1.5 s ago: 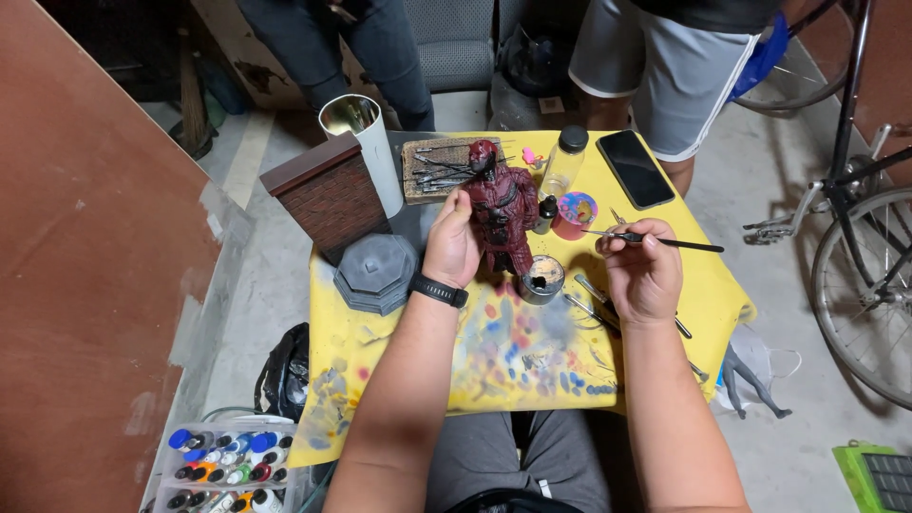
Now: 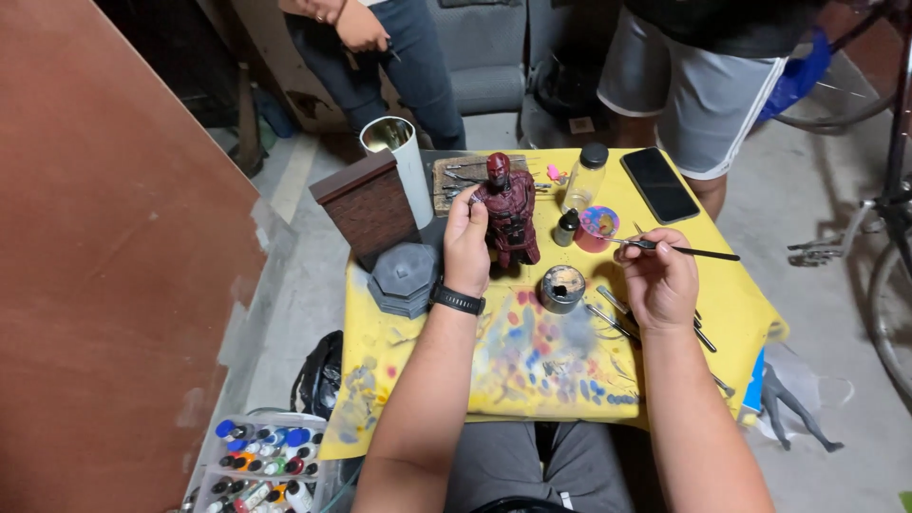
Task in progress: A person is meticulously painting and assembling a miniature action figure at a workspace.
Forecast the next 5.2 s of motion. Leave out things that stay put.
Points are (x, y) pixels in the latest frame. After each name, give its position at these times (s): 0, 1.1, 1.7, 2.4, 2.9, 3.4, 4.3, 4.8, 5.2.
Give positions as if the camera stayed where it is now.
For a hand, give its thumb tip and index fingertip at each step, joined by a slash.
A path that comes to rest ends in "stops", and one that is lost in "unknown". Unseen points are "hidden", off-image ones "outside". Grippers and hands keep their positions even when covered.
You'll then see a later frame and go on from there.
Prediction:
dark red action figure: (509, 212) (493, 300) (492, 309) (492, 315) (496, 318) (495, 318) (492, 316) (491, 308) (491, 308)
black-handled fine paintbrush: (675, 249) (677, 244) (674, 245) (676, 245) (679, 247) (675, 247) (657, 253) (642, 257) (637, 259)
left hand: (477, 201)/(481, 183) (473, 272)/(479, 277) (475, 293)/(479, 288) (471, 298)/(471, 290) (460, 299)/(462, 292) (508, 361)/(447, 315) (476, 353)/(447, 307) (470, 347)/(444, 303) (470, 349)/(447, 303)
right hand: (660, 245)/(651, 236) (661, 239)/(652, 232) (660, 240)/(650, 232) (661, 242)/(651, 233) (665, 243)/(654, 235) (661, 243)/(651, 236) (626, 252)/(620, 255) (610, 264)/(603, 269) (611, 265)/(605, 269)

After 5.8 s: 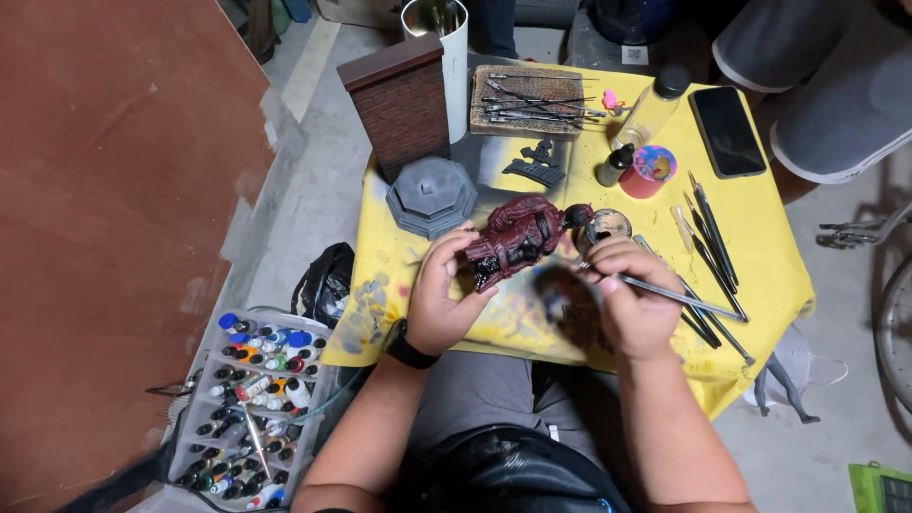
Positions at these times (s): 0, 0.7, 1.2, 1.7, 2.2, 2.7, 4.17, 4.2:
dark red action figure: (520, 237) (549, 257) stops
black-handled fine paintbrush: (656, 289) (650, 339) (638, 344) (632, 341) (629, 341) (631, 342) stops
left hand: (498, 284)/(472, 241) (521, 307)/(496, 260) stops
right hand: (598, 277)/(602, 267) (581, 316)/(581, 308) (573, 311)/(574, 307) (571, 308)/(571, 304) (570, 306)/(570, 303) (570, 305)/(571, 303) (577, 301)/(575, 297) (577, 301)/(575, 298)

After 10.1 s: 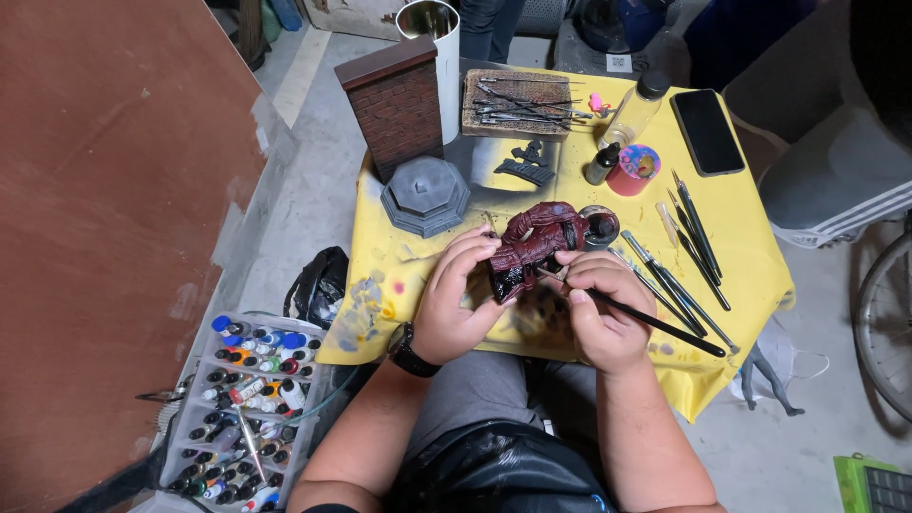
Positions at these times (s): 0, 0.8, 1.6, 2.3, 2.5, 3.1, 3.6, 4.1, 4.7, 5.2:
dark red action figure: (542, 244) (539, 245) (540, 246) (563, 144) (567, 138) (560, 143) stops
black-handled fine paintbrush: (633, 312) (627, 315) (630, 315) (675, 243) (670, 247) (669, 194) (648, 189) stops
left hand: (516, 289)/(495, 248) (515, 291)/(494, 249) (515, 290)/(494, 248) (537, 192)/(518, 144) (541, 183)/(525, 134) (532, 186)/(516, 137) stops
right hand: (573, 285)/(571, 283) (566, 285)/(566, 285) (565, 292)/(566, 295) (636, 238)/(630, 235) (634, 238)/(627, 234) (609, 180)/(611, 179) (591, 174)/(592, 177) stops

